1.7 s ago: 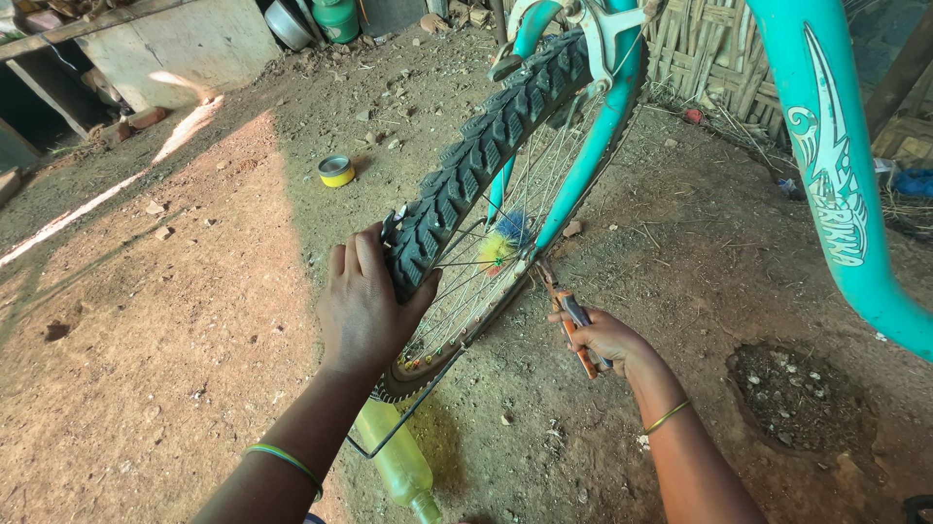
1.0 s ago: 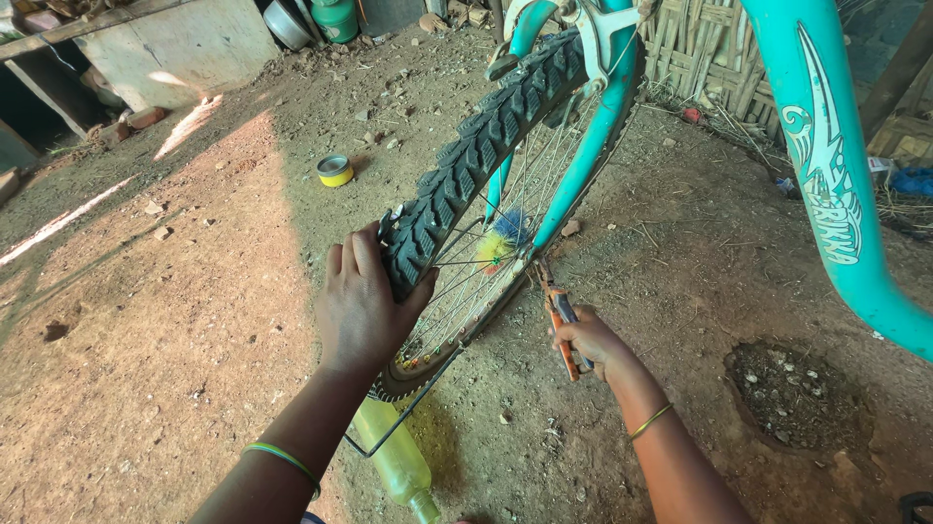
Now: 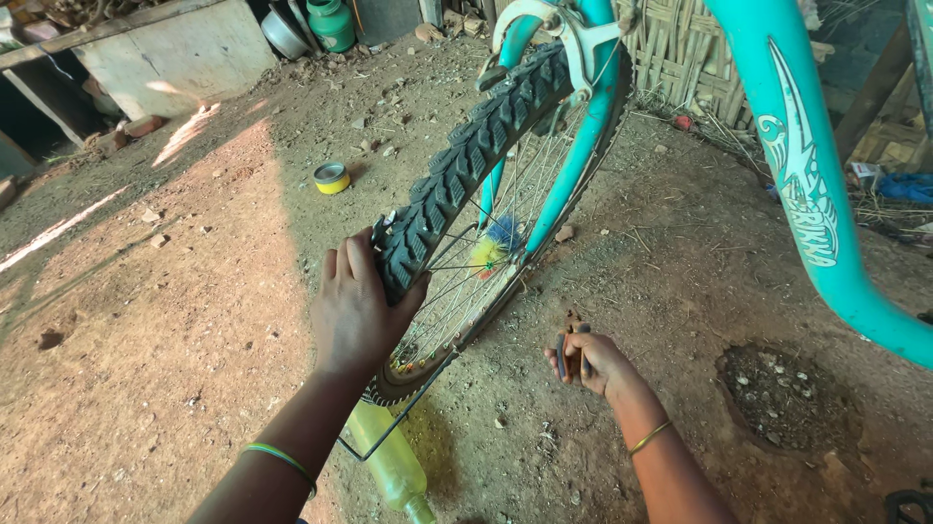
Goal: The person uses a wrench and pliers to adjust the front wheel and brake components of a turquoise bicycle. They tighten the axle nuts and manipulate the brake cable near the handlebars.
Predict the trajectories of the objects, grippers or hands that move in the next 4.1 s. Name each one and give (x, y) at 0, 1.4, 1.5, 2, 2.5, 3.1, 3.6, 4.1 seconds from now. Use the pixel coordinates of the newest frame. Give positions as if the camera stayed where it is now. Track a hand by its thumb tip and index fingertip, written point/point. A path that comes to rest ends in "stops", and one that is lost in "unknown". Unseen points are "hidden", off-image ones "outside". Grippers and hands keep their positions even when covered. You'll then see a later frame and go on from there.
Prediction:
orange and blue handled pliers: (570, 346) (521, 315) (521, 312) (516, 307) (521, 307) (513, 312) (520, 305) (521, 306)
right hand: (568, 350)/(560, 339) (499, 342)/(518, 301) (499, 339)/(515, 300) (493, 322)/(520, 312) (497, 327)/(504, 328) (487, 327)/(504, 318) (495, 332)/(519, 302) (499, 325)/(525, 294)

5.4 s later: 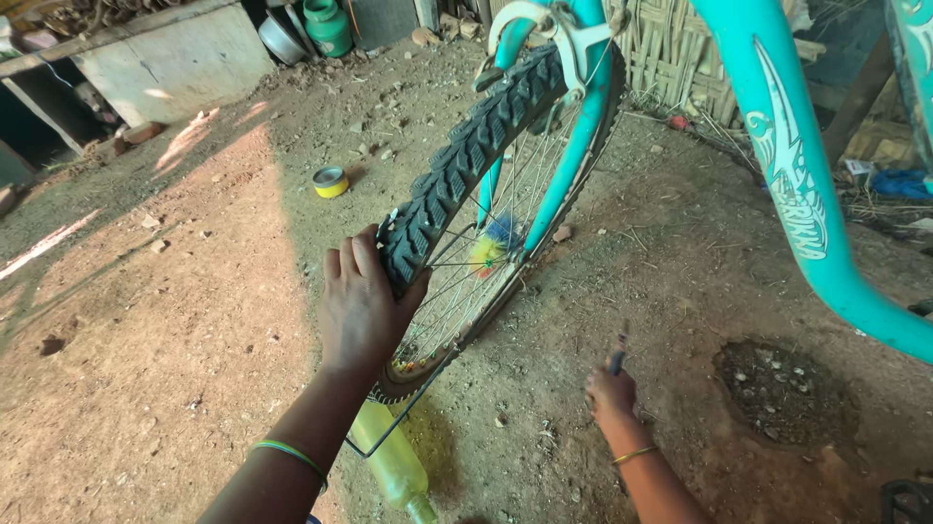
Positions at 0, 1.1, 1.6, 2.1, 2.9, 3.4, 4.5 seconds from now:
orange and blue handled pliers: (618, 354) (552, 322) (536, 325) (527, 317) (511, 315) stops
right hand: (597, 364)/(591, 370) (540, 351)/(540, 356) (522, 366)/(523, 329) (502, 351)/(519, 312) (479, 334)/(499, 324) (481, 337)/(494, 330) (493, 341)/(512, 323)

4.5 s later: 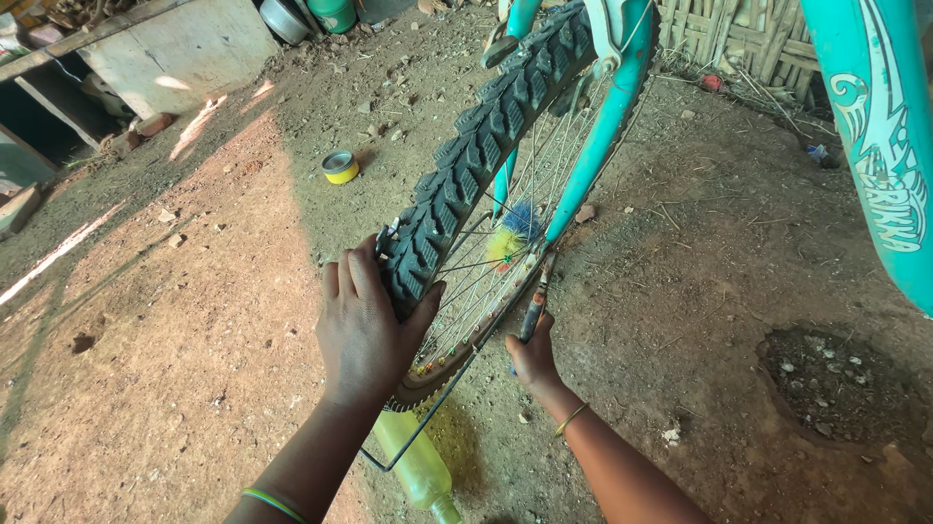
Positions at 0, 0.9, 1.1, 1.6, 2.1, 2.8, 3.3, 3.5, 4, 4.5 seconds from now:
orange and blue handled pliers: (535, 307) (616, 317) (605, 332) (593, 303) (560, 319) (553, 308) (539, 308) stops
right hand: (510, 336)/(529, 317) (624, 350)/(647, 329) (591, 364)/(602, 364) (568, 332)/(570, 322) (545, 362)/(547, 314) (534, 354)/(544, 305) (514, 334)/(522, 304) (511, 333)/(533, 315) (507, 323)/(522, 318) (517, 328)/(534, 322)

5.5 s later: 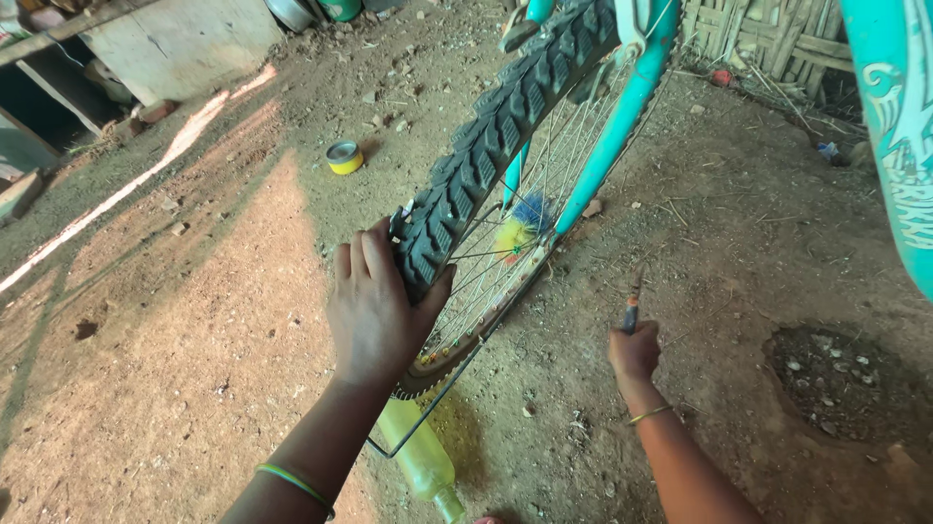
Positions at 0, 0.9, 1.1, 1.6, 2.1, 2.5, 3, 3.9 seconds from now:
orange and blue handled pliers: (633, 307) (564, 317) (555, 316) (547, 309) (541, 296) (534, 294) (533, 292) (541, 288)
right hand: (615, 332)/(634, 331) (554, 343)/(545, 315) (545, 345)/(535, 306) (528, 334)/(537, 293) (515, 317)/(538, 280) (510, 307)/(524, 285) (511, 303)/(541, 292) (519, 301)/(535, 293)

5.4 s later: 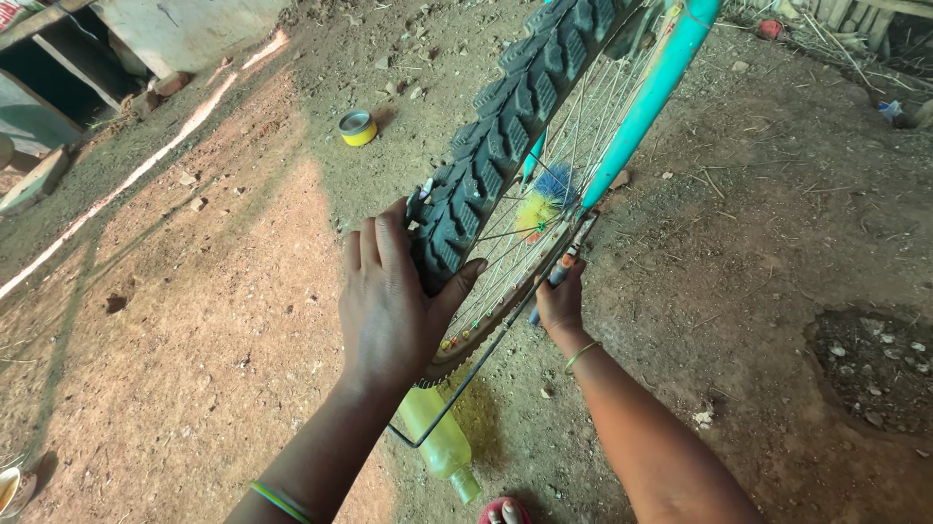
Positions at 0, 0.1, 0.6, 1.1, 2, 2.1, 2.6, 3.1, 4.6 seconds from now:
orange and blue handled pliers: (564, 266) (563, 268) (591, 262) (706, 254) (565, 310) (566, 321) (568, 295) (555, 285) (652, 315)
left hand: (482, 269)/(401, 203) (481, 270)/(401, 203) (485, 268)/(406, 202) (470, 268)/(393, 205) (454, 277)/(386, 223) (455, 280)/(387, 225) (456, 274)/(387, 219) stops
right hand: (538, 272)/(561, 259) (538, 272)/(562, 260) (571, 280)/(594, 255) (701, 282)/(750, 261) (545, 340)/(558, 291) (542, 348)/(564, 299) (540, 322)/(568, 273) (528, 303)/(540, 281) (614, 331)/(631, 332)

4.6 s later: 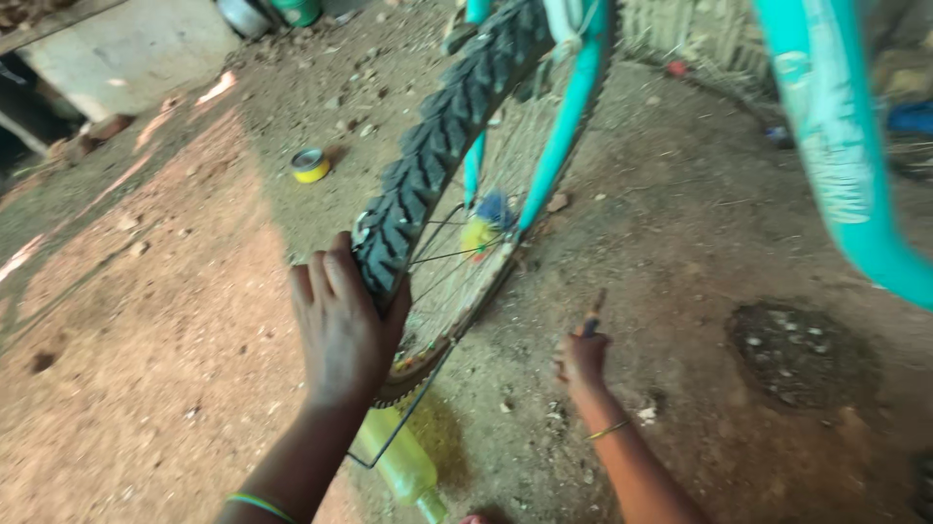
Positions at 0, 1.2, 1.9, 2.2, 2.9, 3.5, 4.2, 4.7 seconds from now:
orange and blue handled pliers: (593, 320) hidden (555, 322) (528, 343) (453, 318) (460, 306) outside outside
silver open-ended wrench: hidden (354, 224) (522, 345) (494, 336) (536, 278) (555, 263) outside (789, 93)
left hand: (406, 276)/(344, 233) (404, 277)/(325, 211) (530, 292)/(631, 289) (509, 291)/(579, 287) (481, 301)/(492, 286) (486, 290)/(513, 265) outside (673, 37)/outside
right hand: (562, 337)/(577, 337) (521, 371)/(507, 312) (600, 308)/(533, 319) (542, 331)/(534, 333) (552, 303)/(530, 305) (565, 290)/(546, 288) outside (703, 47)/(685, 44)

